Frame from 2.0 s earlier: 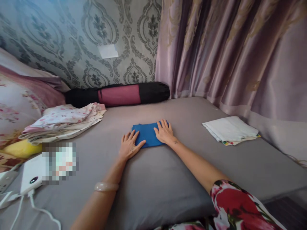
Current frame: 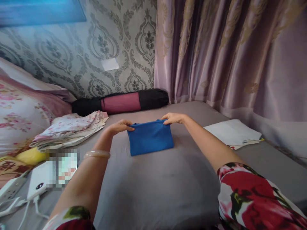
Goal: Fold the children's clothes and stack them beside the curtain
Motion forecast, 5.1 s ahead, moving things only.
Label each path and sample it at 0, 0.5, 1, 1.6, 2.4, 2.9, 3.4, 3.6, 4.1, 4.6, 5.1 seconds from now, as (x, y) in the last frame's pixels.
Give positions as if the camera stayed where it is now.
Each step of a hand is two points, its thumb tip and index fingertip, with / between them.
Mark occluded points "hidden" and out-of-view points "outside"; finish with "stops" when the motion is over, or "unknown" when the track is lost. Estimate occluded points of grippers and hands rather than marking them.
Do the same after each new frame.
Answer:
folded blue garment: (151, 137) (147, 125) (148, 139) stops
left hand: (135, 130)/(136, 130) (128, 127)/(133, 125) (127, 154)/(136, 149) (148, 141)/(145, 134) (146, 137)/(146, 131) (145, 138)/(142, 132) (139, 142)/(135, 136) (136, 145)/(133, 138) (136, 146)/(131, 138) (128, 143)/(128, 138) (125, 144)/(125, 138)
right hand: (165, 125)/(160, 124) (166, 122)/(161, 122) (170, 144)/(164, 147) (150, 140)/(148, 132) (148, 138)/(146, 131) (152, 135)/(152, 128) (156, 132)/(158, 126) (156, 133)/(158, 127) (151, 134)/(155, 127) (146, 135)/(149, 128) (145, 137)/(147, 129)

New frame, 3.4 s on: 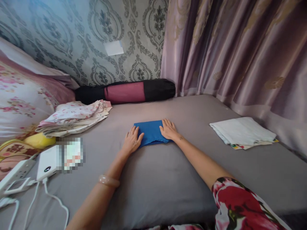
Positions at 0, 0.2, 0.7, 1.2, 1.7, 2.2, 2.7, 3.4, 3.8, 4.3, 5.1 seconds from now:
left hand: (143, 134)/(139, 128) (139, 137)/(136, 130) (140, 138)/(135, 130) (132, 134)/(131, 130) (128, 135)/(129, 129) (128, 134)/(129, 130) (126, 132)/(128, 129) (121, 132)/(124, 129) (121, 132)/(124, 129) (123, 132)/(126, 129) (138, 138)/(137, 130)
right hand: (160, 126)/(162, 120) (160, 126)/(163, 120) (155, 127)/(159, 120) (150, 128)/(153, 121) (149, 130)/(151, 122) (138, 130)/(142, 123) (132, 130)/(136, 123) (127, 133)/(132, 126) (128, 131)/(133, 125) (132, 130)/(135, 124) (142, 128)/(145, 122)

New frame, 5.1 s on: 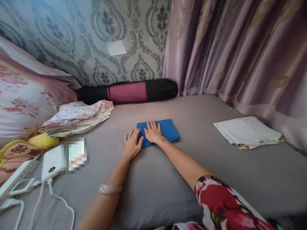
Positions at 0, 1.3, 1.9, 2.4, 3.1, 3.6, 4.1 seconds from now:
folded blue garment: (158, 132) (156, 132) (157, 131) (154, 134) (154, 134) (155, 135) (182, 128)
left hand: (142, 138)/(140, 130) (147, 141)/(144, 132) (151, 140)/(150, 133) unknown
right hand: (145, 128)/(148, 122) (162, 128)/(164, 121) (157, 137)/(157, 130) (175, 125)/(177, 127) (170, 125)/(171, 129) (171, 128)/(174, 130) (202, 122)/(205, 127)

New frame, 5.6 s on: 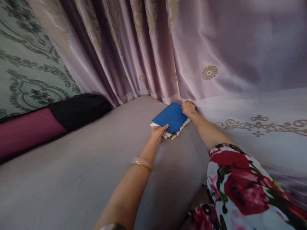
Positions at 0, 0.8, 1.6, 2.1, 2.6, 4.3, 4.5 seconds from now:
folded blue garment: (171, 118) (171, 120) (171, 124) (156, 142) hidden hidden hidden
right hand: (182, 108)/(182, 107) (180, 107)/(181, 106) (163, 117)/(165, 112) unknown

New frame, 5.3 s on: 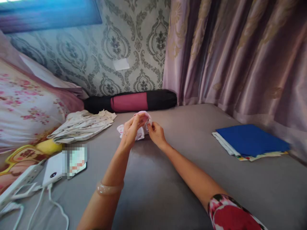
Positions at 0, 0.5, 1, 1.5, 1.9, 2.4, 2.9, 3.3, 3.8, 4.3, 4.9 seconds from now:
pink patterned long-sleeve child's shirt: (136, 127) (134, 130) (152, 133) (156, 139) (155, 137) (157, 120) (157, 111) (154, 111) (154, 144) (154, 150) (152, 145)
left hand: (139, 114)/(145, 114) (147, 136)/(141, 134) (127, 123)/(130, 124) (142, 126)/(138, 131) (137, 121)/(137, 124) (126, 89)/(123, 89) (133, 89)/(132, 89) (124, 86)/(124, 87) (135, 115)/(132, 115) (143, 125)/(143, 126) (145, 119)/(144, 120)
right hand: (149, 124)/(148, 128) (148, 123)/(148, 127) (165, 116)/(163, 112) (169, 122)/(165, 121) (168, 119)/(166, 122) (177, 84)/(179, 88) (176, 81)/(177, 86) (179, 80)/(177, 85) (167, 110)/(168, 113) (163, 122)/(164, 125) (158, 118)/(160, 119)

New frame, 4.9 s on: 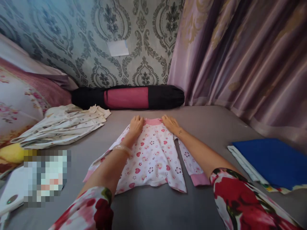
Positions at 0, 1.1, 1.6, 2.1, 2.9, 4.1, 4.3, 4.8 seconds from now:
left hand: (144, 121)/(142, 122) (171, 129)/(172, 125) (174, 133)/(174, 126) (175, 133)/(175, 127) (176, 133)/(175, 127) (178, 136)/(179, 137) (180, 136)/(180, 137) (139, 142)/(140, 140)
right hand: (160, 121)/(162, 121) (189, 133)/(184, 127) (207, 138)/(199, 134) (199, 130)/(202, 130) (212, 137)/(218, 135) (171, 121)/(171, 121) (171, 121)/(171, 121) (153, 126)/(156, 122)

